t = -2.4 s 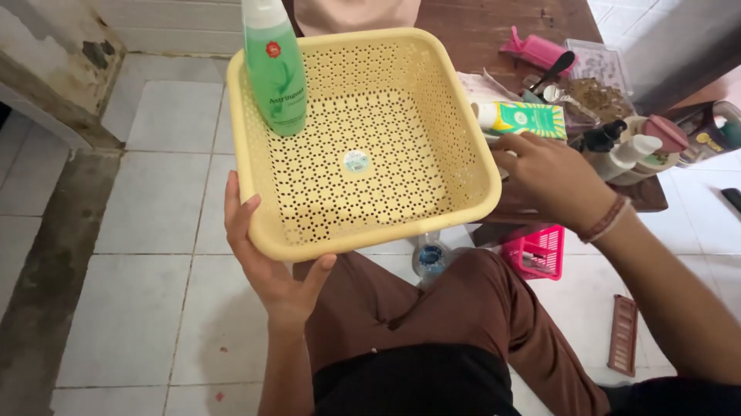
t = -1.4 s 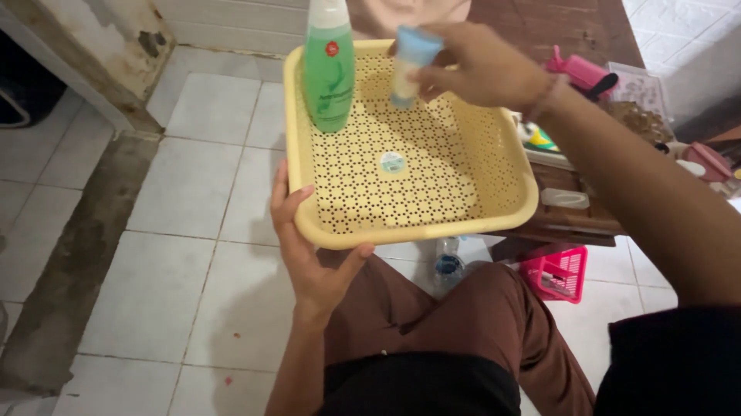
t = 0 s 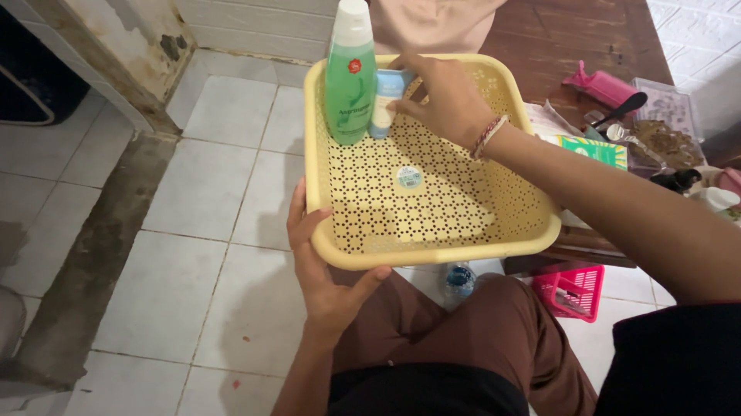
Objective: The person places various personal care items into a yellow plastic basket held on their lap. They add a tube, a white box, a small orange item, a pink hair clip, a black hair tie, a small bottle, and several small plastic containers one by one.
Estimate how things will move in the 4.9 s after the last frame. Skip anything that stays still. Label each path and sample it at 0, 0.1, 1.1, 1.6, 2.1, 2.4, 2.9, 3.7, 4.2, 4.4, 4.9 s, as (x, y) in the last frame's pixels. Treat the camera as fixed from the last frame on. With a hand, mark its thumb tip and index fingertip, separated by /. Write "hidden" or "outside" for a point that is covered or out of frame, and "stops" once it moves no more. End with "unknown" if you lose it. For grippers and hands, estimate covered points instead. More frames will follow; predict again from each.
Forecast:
blue and cream tube: (386, 103) (386, 105) (385, 106) (385, 106) (385, 106) (385, 106) (385, 106) (401, 102) (408, 122) (400, 121) (394, 119)
green and yellow tube: (591, 151) (591, 151) (573, 156) (586, 71) (455, 78) (451, 91) (427, 134) (422, 149) (422, 149) (412, 150) (409, 142)
right hand: (390, 109)/(392, 78) (389, 109)/(391, 79) (555, 181)/(549, 131) (562, 92)/(569, 39) (457, 84)/(429, 89) (450, 88)/(434, 95) (427, 162)/(423, 116) (415, 97)/(426, 88) (408, 165)/(402, 103) (415, 178)/(389, 116) (409, 169)/(383, 108)

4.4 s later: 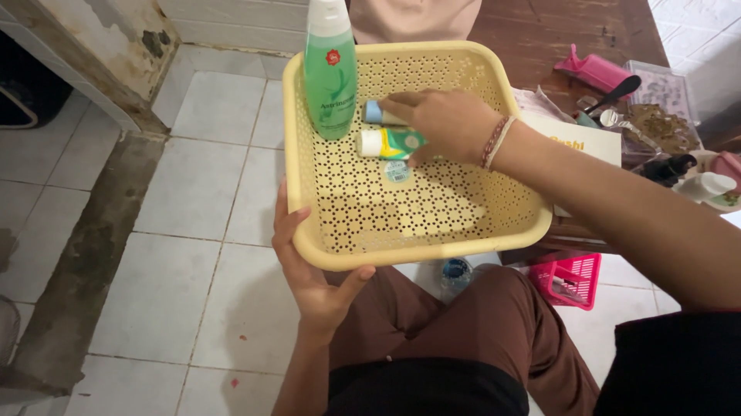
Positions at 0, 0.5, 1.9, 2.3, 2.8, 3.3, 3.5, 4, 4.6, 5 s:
white Pushi box: (574, 143) (574, 143) (567, 121) (586, 53) (376, 178) (363, 174) (368, 174) (371, 173) (370, 171) (374, 179)
right hand: (405, 171)/(377, 108) (399, 163)/(371, 100) (553, 151)/(547, 100) (573, 101)/(597, 31) (387, 206)/(359, 142) (373, 216)/(346, 148) (392, 206)/(356, 143) (398, 205)/(362, 144) (397, 205)/(363, 144) (400, 213)/(363, 151)

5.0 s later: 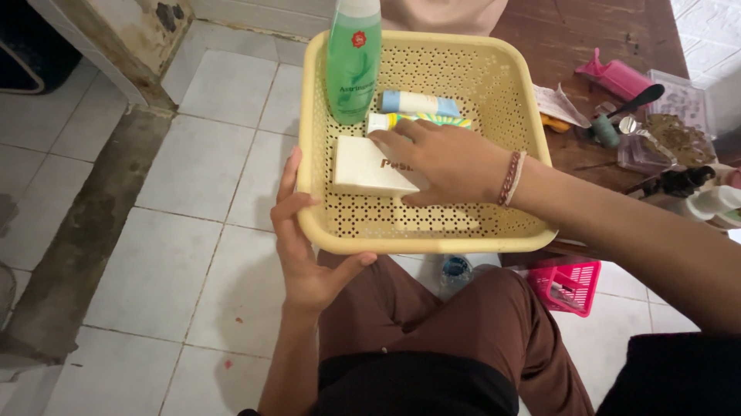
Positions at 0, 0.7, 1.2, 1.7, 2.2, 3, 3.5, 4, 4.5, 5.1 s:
white Pushi box: (389, 165) (467, 200) (467, 327) (459, 341) (416, 405) (419, 183) (389, 189) (380, 170) (380, 165) (390, 169)
left hand: (372, 255)/(316, 200) (367, 322)/(268, 229) (434, 316)/(408, 275) (443, 326)/(414, 274) (396, 375)/(338, 294) (359, 240)/(347, 197) (360, 236)/(347, 200) (363, 236)/(352, 243) (359, 234)/(346, 243) (349, 235)/(338, 241)
right hand: (408, 205)/(376, 139) (475, 214)/(438, 86) (468, 373)/(480, 268) (456, 366)/(460, 282) (477, 346)/(480, 316) (458, 140)/(469, 163) (426, 152)/(434, 169) (402, 198)/(389, 148) (391, 205)/(367, 142) (438, 193)/(417, 139)

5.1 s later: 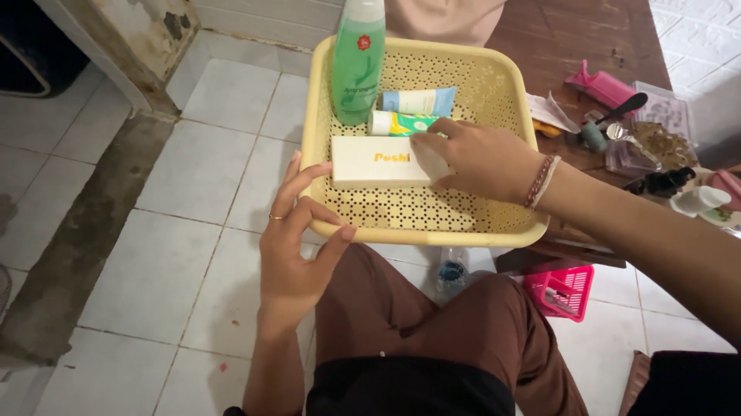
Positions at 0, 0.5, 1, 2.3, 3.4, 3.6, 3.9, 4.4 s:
green and yellow tube: (411, 124) (411, 124) (411, 124) (411, 124) (417, 120) (414, 118) (418, 118) (398, 113)
right hand: (434, 190)/(414, 139) (428, 191)/(412, 137) (461, 110)/(426, 101) (420, 123)/(433, 101) (406, 113)/(416, 100) (421, 101)/(417, 86) (403, 125)/(429, 97) (396, 137)/(415, 98)

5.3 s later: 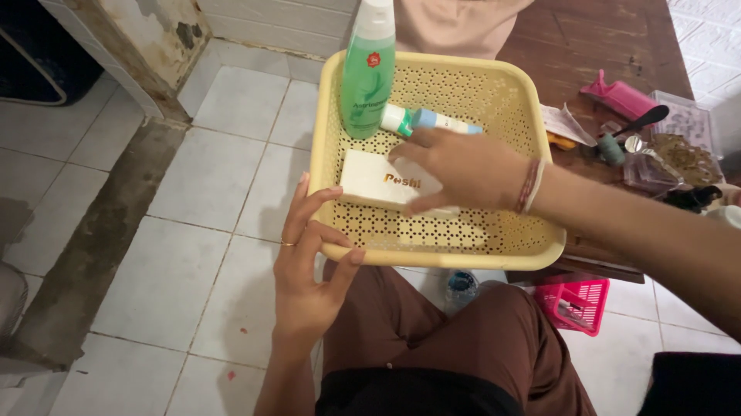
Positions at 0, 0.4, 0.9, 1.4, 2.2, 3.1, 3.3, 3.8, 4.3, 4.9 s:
white Pushi box: (398, 181) (395, 169) (398, 166) stops
small clear plastic case: (596, 233) (596, 233) (596, 233) (596, 233) (596, 233) (610, 161) (505, 153) (470, 170) stops
orange contact lens case: (560, 141) (560, 141) (560, 141) (560, 141) (560, 141) (560, 141) (560, 141) (560, 141) (558, 143) (575, 107)
right hand: (403, 217)/(393, 159) (414, 195)/(387, 155) (409, 194)/(384, 136) (424, 193)/(403, 149) (552, 92)/(523, 64) (597, 152)/(594, 127) (496, 158)/(491, 126) (474, 185)/(472, 141) (584, 135)/(566, 136) (571, 104)/(579, 122)

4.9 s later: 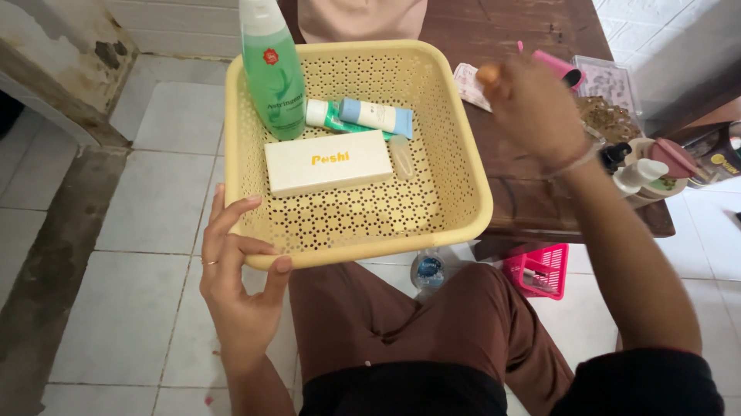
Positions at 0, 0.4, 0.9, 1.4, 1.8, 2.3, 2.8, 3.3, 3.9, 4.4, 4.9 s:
yellow plastic basket: (353, 153) (349, 150) (349, 153) (349, 153) (349, 155) (350, 155) (350, 154) (345, 155) (337, 159) stops
orange contact lens case: (490, 79) (410, 139) (414, 158) (414, 168) (408, 163) stops
pale pink plastic packet: (470, 86) (470, 86) (470, 86) (470, 86) (470, 86) (470, 86) (465, 79) (462, 65) (423, 17) (207, 144) (213, 141)
right hand: (485, 76)/(498, 93) (425, 123)/(401, 118) (426, 128)/(422, 120) (423, 149)/(425, 141) (408, 174)/(408, 134) (492, 80)/(505, 62) (467, 91)/(494, 91) (463, 91)/(490, 71) outside (298, 90)/(324, 106) (297, 114)/(300, 96)

